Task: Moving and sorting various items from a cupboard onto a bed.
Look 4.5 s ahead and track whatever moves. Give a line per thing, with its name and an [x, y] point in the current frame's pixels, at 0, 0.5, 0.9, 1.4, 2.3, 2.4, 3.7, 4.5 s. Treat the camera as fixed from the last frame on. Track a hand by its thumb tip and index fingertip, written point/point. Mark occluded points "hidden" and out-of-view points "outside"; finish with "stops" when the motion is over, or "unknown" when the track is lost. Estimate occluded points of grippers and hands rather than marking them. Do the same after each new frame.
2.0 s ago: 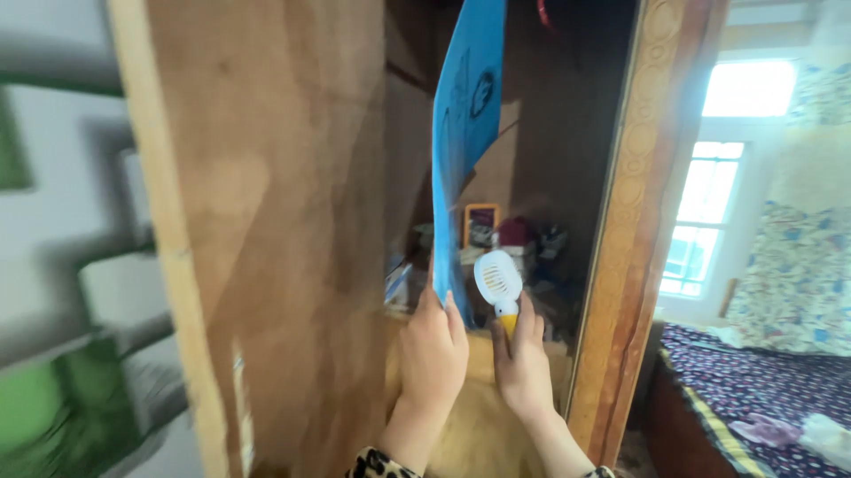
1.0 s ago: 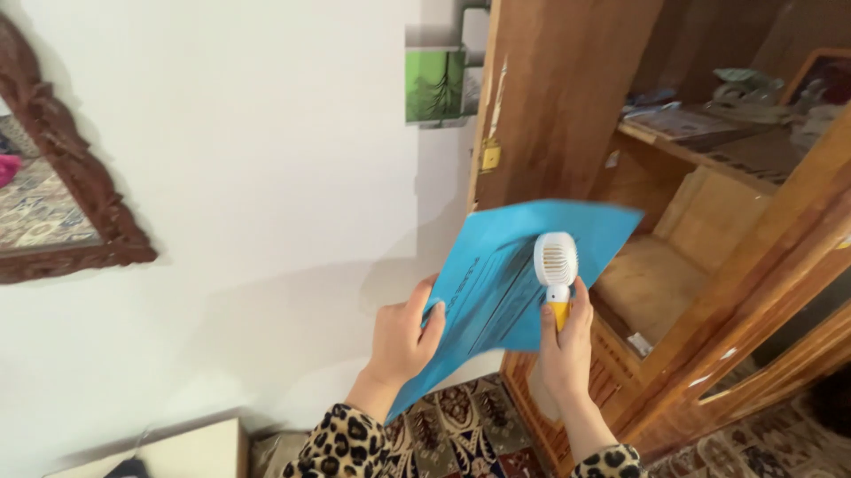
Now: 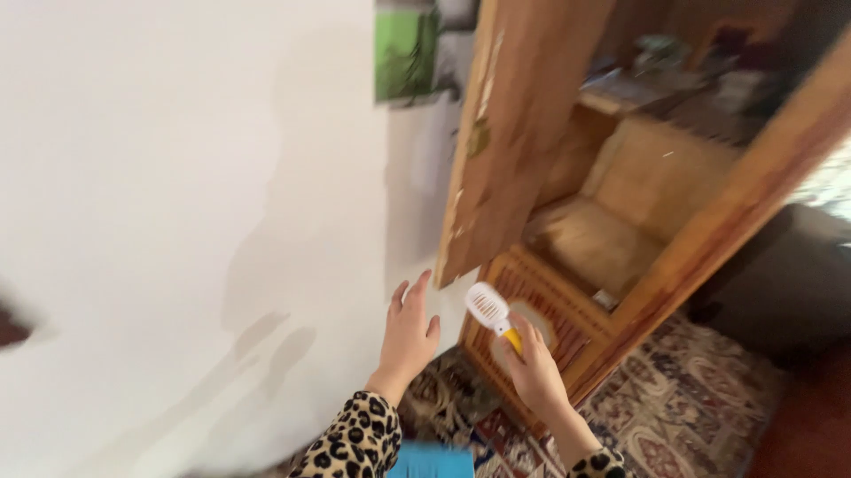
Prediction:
white and yellow mini fan: [495, 317] [603, 233] [645, 128] [694, 74] [639, 68] [667, 69] [688, 99] [674, 77]
left hand: [434, 317]/[428, 273] [583, 208]/[592, 154] [629, 149]/[643, 104] [677, 106]/[692, 57] [651, 66]/[647, 62] [678, 76]/[678, 54] [705, 82]/[709, 83] [691, 67]/[677, 51]
right hand: [502, 340]/[510, 315] [616, 239]/[624, 225] [646, 132]/[668, 110] [687, 79]/[710, 61] [666, 85]/[659, 80] [676, 103]/[685, 69] [681, 110]/[720, 77] [724, 84]/[752, 80]

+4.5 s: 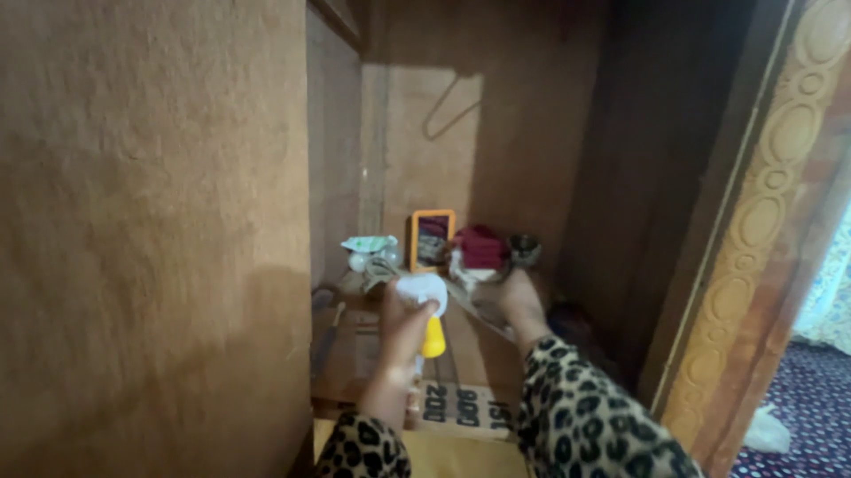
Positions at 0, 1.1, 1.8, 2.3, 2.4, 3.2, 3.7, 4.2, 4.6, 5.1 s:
white and yellow mini fan: [427, 311] [418, 299] [413, 301] [445, 359] [455, 381] outside outside outside outside outside
mosaic goblet-shaped holder: [524, 251] [542, 261] [549, 210] [520, 288] [533, 309] outside outside outside outside outside
left hand: [442, 299]/[410, 276] [433, 292]/[397, 267] [436, 287]/[388, 269] [470, 338]/[406, 318] [480, 355]/[411, 334] outside outside outside outside outside
right hand: [470, 294]/[486, 278] [526, 269]/[529, 280] [546, 248]/[542, 243] [527, 352]/[512, 336] [542, 382]/[521, 360] outside outside outside outside outside

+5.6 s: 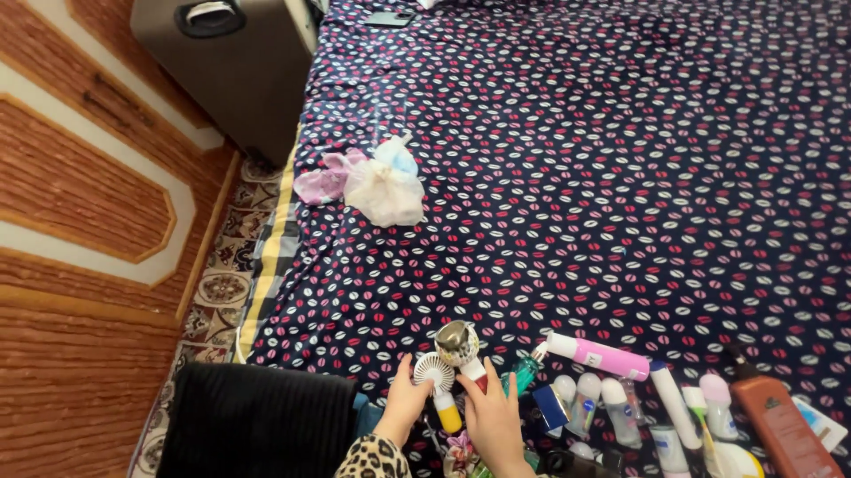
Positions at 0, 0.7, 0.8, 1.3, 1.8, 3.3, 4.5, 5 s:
left hand: [431, 379]/[408, 353] [239, 424]/[244, 397] outside/[154, 452] outside unknown
right hand: [466, 396]/[458, 375] [329, 421]/[311, 403] [237, 473]/[210, 469] outside unknown

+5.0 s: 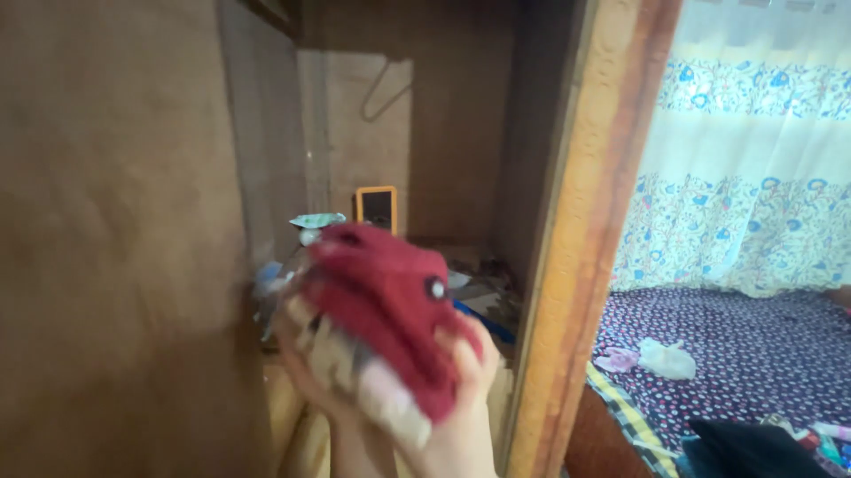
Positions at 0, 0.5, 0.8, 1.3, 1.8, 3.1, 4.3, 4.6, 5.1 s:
stack of folded red and beige cloths: [376, 323] [605, 379] [733, 406] [713, 373] [719, 382] [710, 409] stops
left hand: [303, 303]/[323, 280] [605, 365]/[620, 345] [754, 370]/[772, 357] [702, 339]/[696, 332] [663, 317]/[663, 313] [654, 379]/[651, 369] [324, 346]/[332, 339] [340, 360]/[351, 347] [342, 330]/[337, 317]
right hand: [384, 393]/[441, 333] outside outside [762, 383]/[794, 356] [733, 354]/[793, 349] [712, 354]/[711, 327] [371, 292]/[375, 305] [374, 297]/[376, 307] [341, 302]/[345, 300]

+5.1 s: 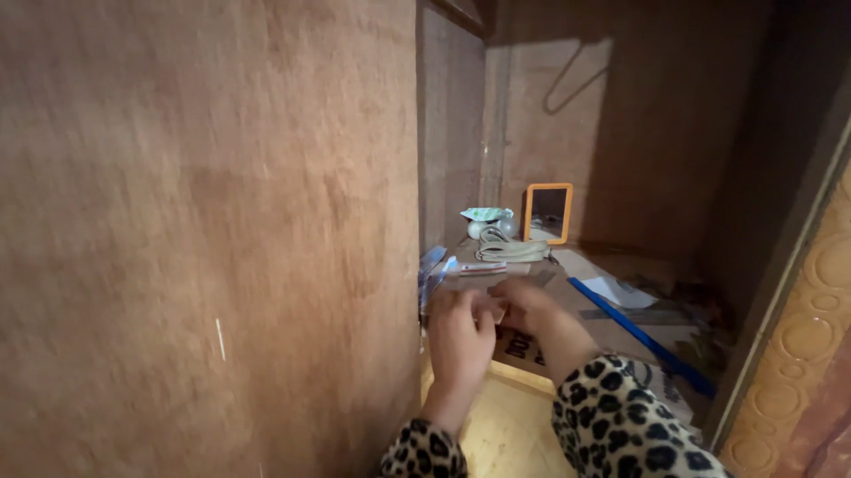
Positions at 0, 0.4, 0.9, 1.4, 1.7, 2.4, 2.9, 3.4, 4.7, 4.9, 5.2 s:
stack of papers with a card: [487, 281] [483, 288] [524, 272] [551, 341] [525, 389] outside outside outside outside stops
blue toothbrush packs: [433, 272] [438, 261] [489, 245] [513, 293] [487, 340] outside outside outside outside stops
left hand: [481, 310]/[478, 297] [457, 271]/[436, 259] [471, 250]/[483, 247] [501, 310]/[503, 310] [513, 402]/[501, 386] outside outside outside outside outside outside
right hand: [489, 287]/[495, 286] [481, 288]/[488, 278] [532, 272]/[540, 267] [573, 362]/[576, 336] [591, 457]/[591, 412] outside outside outside outside outside outside

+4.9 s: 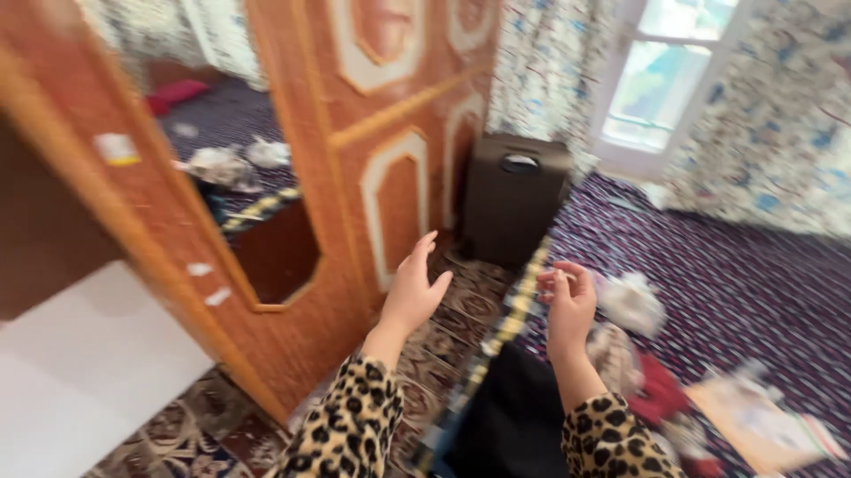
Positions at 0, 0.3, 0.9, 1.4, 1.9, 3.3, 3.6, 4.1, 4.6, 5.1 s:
red pen: hidden hidden hidden outside hidden [81, 52] [21, 33] [39, 21] hidden hidden
clear plastic ruler: hidden hidden hidden [145, 82] [145, 82] [139, 71] [92, 61] [122, 79] [180, 126] [160, 129]
long blue plastic stick: [4, 71] [4, 71] [4, 71] [4, 71] [4, 71] [166, 89] [168, 98] [37, 39] [106, 93] [80, 95]
left hand: [445, 279]/[432, 235] [192, 285]/[181, 252] outside [11, 91]/[10, 71] [127, 86]/[133, 80] [94, 66]/[85, 68] [30, 32]/[31, 39] [38, 8]/[65, 32] [128, 76]/[141, 77] [117, 73]/[110, 77]
right hand: [555, 274]/[552, 266] [326, 247]/[316, 244] [32, 193]/[18, 194] outside [46, 113]/[41, 80] [168, 108]/[185, 100] [166, 100]/[183, 98] [58, 60]/[67, 52] [82, 87]/[124, 91] [57, 93]/[99, 83]

